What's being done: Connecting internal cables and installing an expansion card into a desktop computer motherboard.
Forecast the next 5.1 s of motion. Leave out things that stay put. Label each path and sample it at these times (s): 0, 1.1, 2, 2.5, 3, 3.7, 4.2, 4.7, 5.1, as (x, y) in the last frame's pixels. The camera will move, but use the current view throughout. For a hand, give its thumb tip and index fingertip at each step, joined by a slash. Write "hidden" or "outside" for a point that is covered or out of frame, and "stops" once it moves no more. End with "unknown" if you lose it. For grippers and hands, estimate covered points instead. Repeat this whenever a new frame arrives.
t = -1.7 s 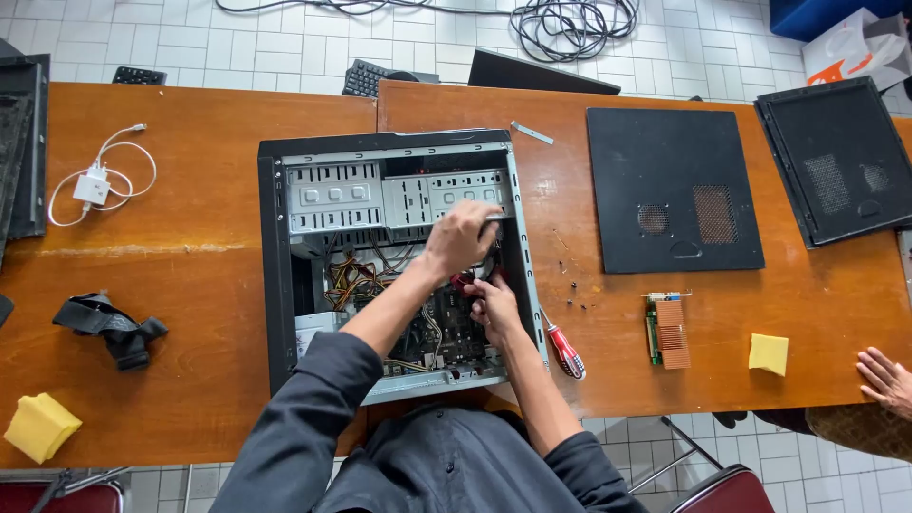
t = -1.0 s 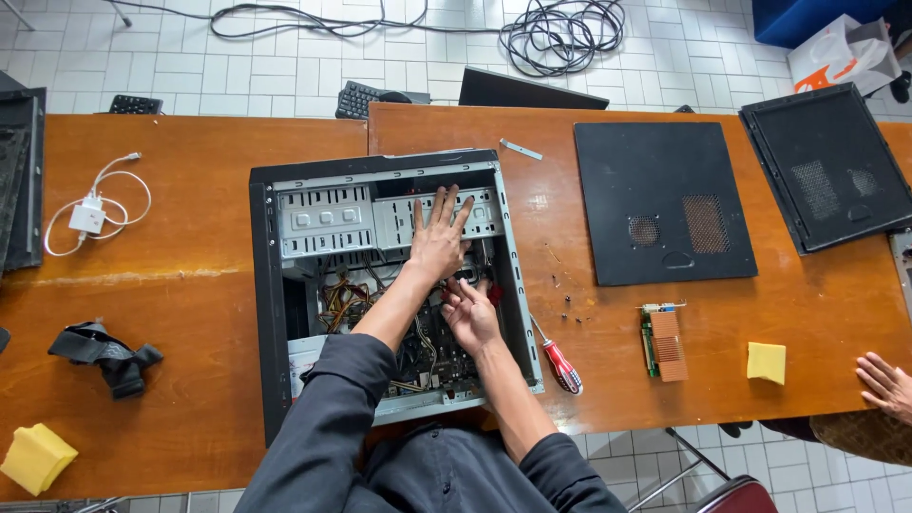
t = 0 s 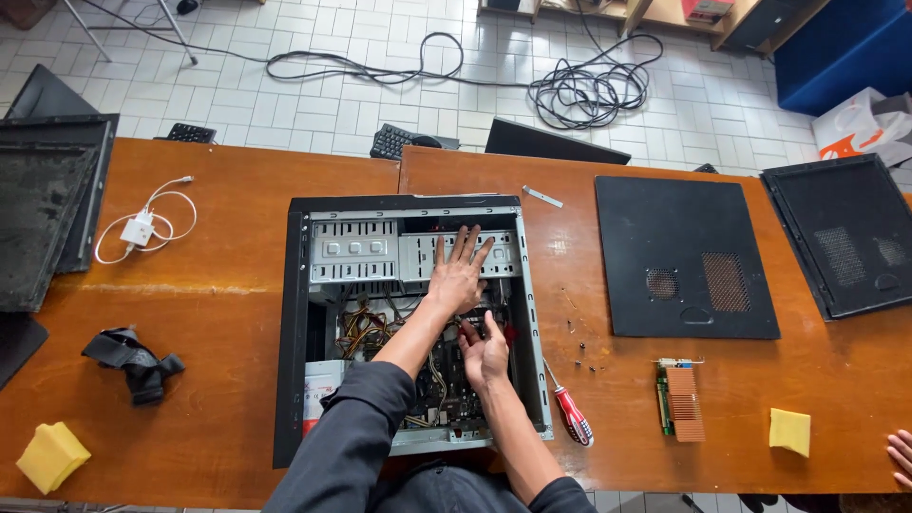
left hand: (485, 285)/(492, 240) (483, 284)/(492, 241) (482, 286)/(493, 242) (483, 287)/(492, 241) (484, 287)/(492, 248) (463, 307)/(469, 266) (461, 308)/(469, 267) (462, 308)/(469, 267) (441, 328)/(448, 291)
right hand: (484, 311)/(486, 317) (473, 321)/(491, 318) (497, 334)/(515, 325) (501, 321)/(501, 327) (501, 320)/(502, 326) (461, 335)/(476, 334) (464, 326)/(470, 326) (463, 324)/(470, 326) (480, 400)/(480, 388)

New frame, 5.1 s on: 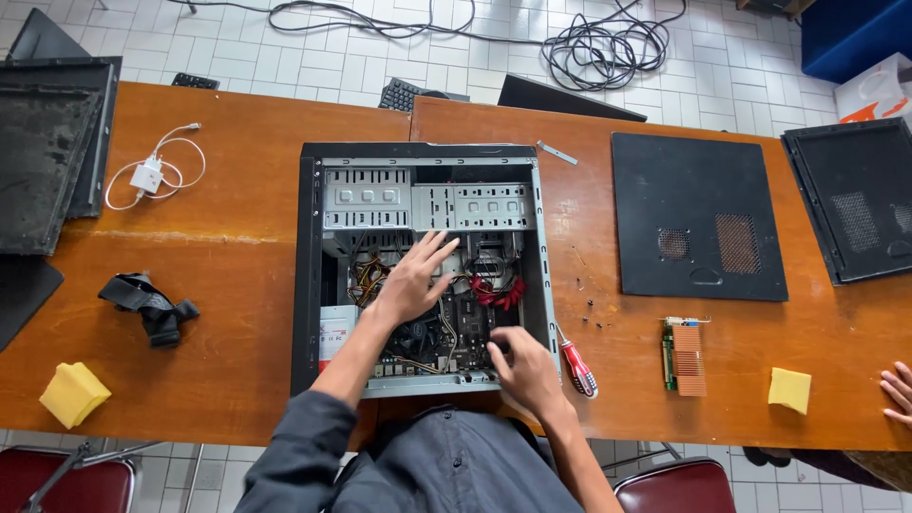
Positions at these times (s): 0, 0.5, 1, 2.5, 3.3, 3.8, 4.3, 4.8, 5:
bundle of red SATA cables: (497, 292) (497, 292) (497, 292) (497, 292) (497, 292) (497, 292) (493, 286) (481, 283) (508, 286)
left hand: (452, 276)/(460, 240) (361, 342)/(371, 324) (349, 334)/(357, 318) stops
right hand: (489, 346)/(490, 335) (484, 358)/(482, 353) (465, 311)/(453, 291) (457, 318)/(455, 285) (434, 303)/(459, 280) (432, 302)/(462, 291) (481, 306)/(480, 303) (456, 287)/(483, 279) (461, 280)/(480, 277)

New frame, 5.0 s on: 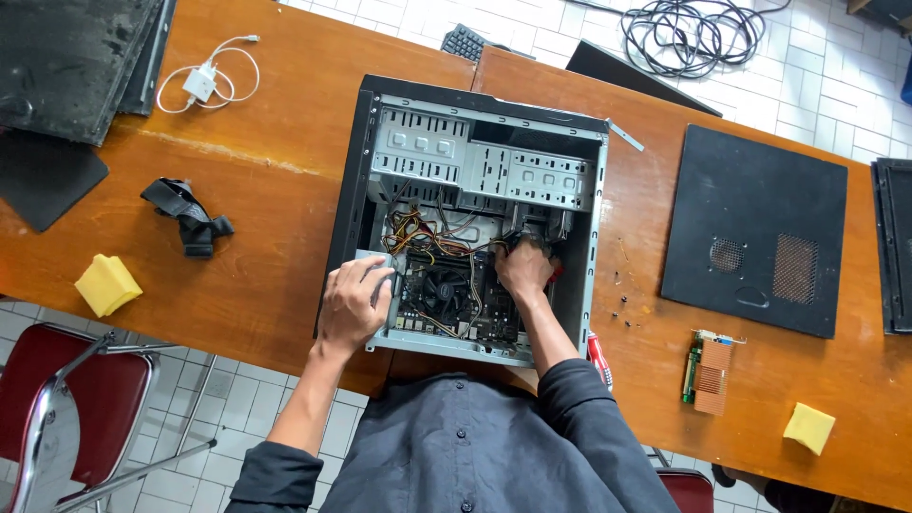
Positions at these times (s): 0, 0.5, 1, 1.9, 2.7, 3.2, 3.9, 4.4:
bundle of red SATA cables: (549, 265) (551, 269) (551, 268) (550, 268) (553, 269) (521, 259) (532, 272) (520, 264)
right hand: (499, 249)/(518, 250) (506, 254)/(523, 246) (502, 247)/(526, 234) (506, 252)/(527, 232) (512, 258)/(527, 242) (507, 272)/(524, 244) (531, 292)/(558, 272) (547, 256)/(545, 261)

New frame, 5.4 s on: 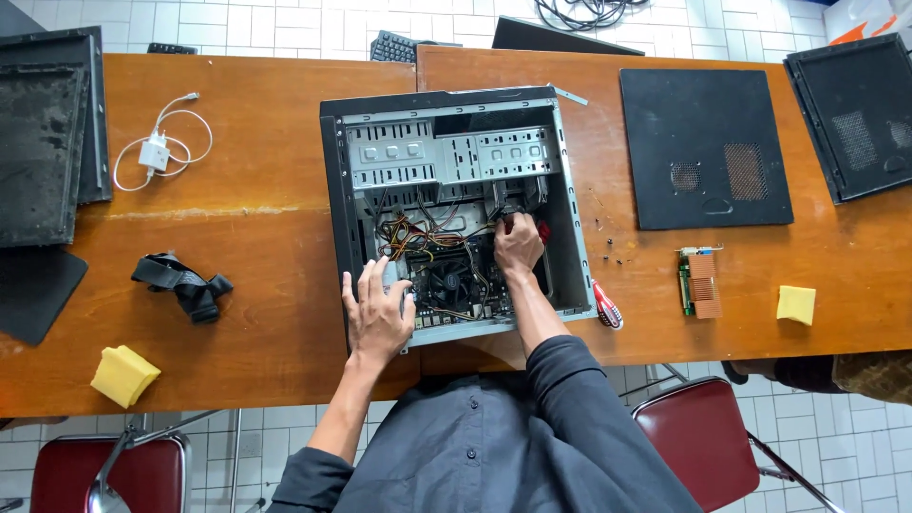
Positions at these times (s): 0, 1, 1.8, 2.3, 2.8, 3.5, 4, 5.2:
bundle of red SATA cables: (533, 229) (512, 235) (511, 236) (512, 237) (513, 236) (537, 227) stops
right hand: (499, 221)/(507, 223) (539, 215)/(538, 214) (541, 223)/(540, 225) (544, 223)/(536, 223) (536, 224)/(533, 224) (486, 222)/(506, 223) (499, 216)/(509, 220) (498, 218)/(509, 220)

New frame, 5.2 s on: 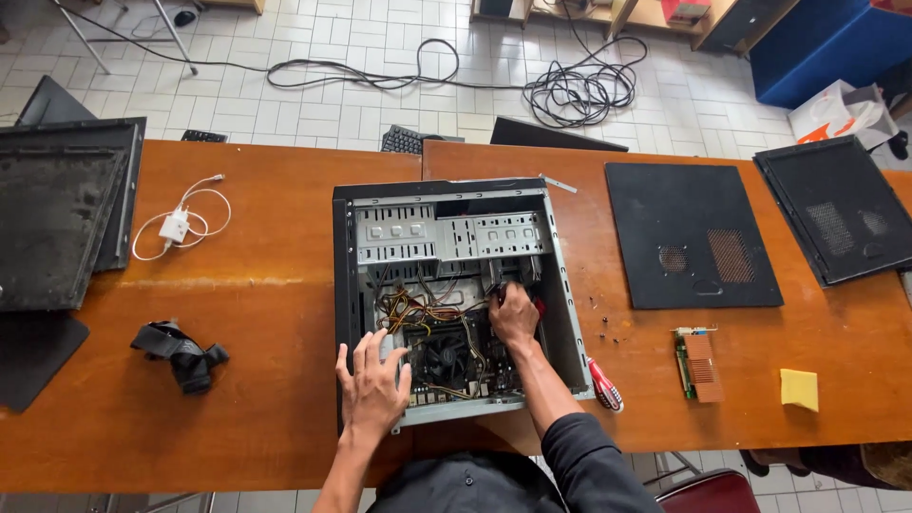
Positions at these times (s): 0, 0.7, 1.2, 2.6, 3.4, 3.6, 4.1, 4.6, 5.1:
bundle of red SATA cables: (527, 304) (526, 303) (529, 304) (521, 326) stops
left hand: (406, 369)/(406, 354) (407, 365)/(404, 356) (400, 364)/(399, 346) (397, 370)/(387, 335) (399, 360)/(387, 332) (485, 365)/(480, 346) (522, 366)/(501, 321) (526, 376)/(530, 358) (531, 381)/(534, 362)
right hand: (493, 294)/(504, 297) (494, 298)/(503, 299) (494, 298)/(503, 298) (569, 325)/(570, 324) (561, 340)/(563, 341) stops

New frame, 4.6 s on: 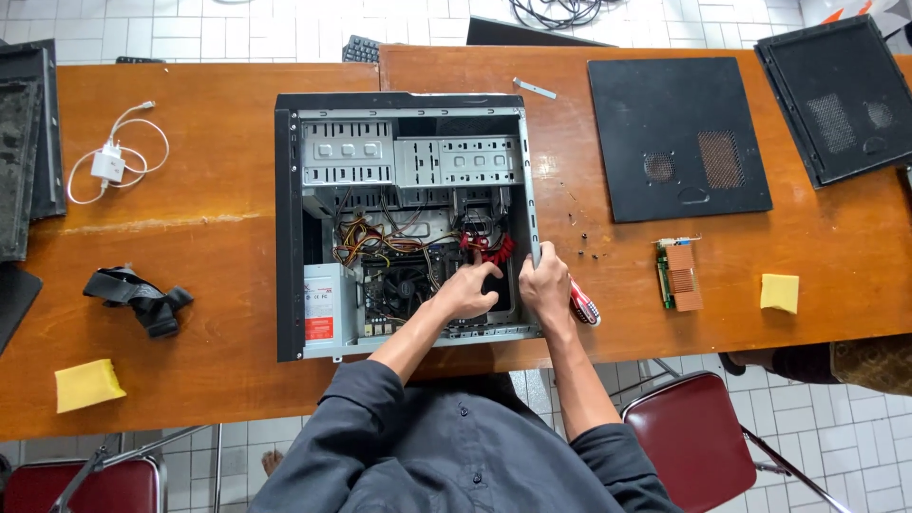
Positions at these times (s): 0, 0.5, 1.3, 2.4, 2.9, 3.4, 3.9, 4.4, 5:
expansion card with copper heatsink: (678, 275) (678, 275) (678, 275) (678, 275) (678, 275) (678, 275) (683, 268) (669, 270) (591, 212)
left hand: (495, 296)/(500, 278) (501, 301)/(506, 282) (504, 302)/(512, 284) (386, 250)/(392, 234) (350, 262)/(356, 250) (359, 256)/(358, 251) (363, 254)/(361, 249) (364, 254)/(361, 249) (381, 249)/(385, 231)
right hand: (529, 258)/(531, 256) (529, 257)/(531, 254) (529, 256)/(530, 253) (526, 255)/(533, 256) (527, 250)/(535, 253) (610, 242)/(607, 245) (659, 287)/(699, 285) (640, 284)/(662, 287) (577, 257)/(598, 217)

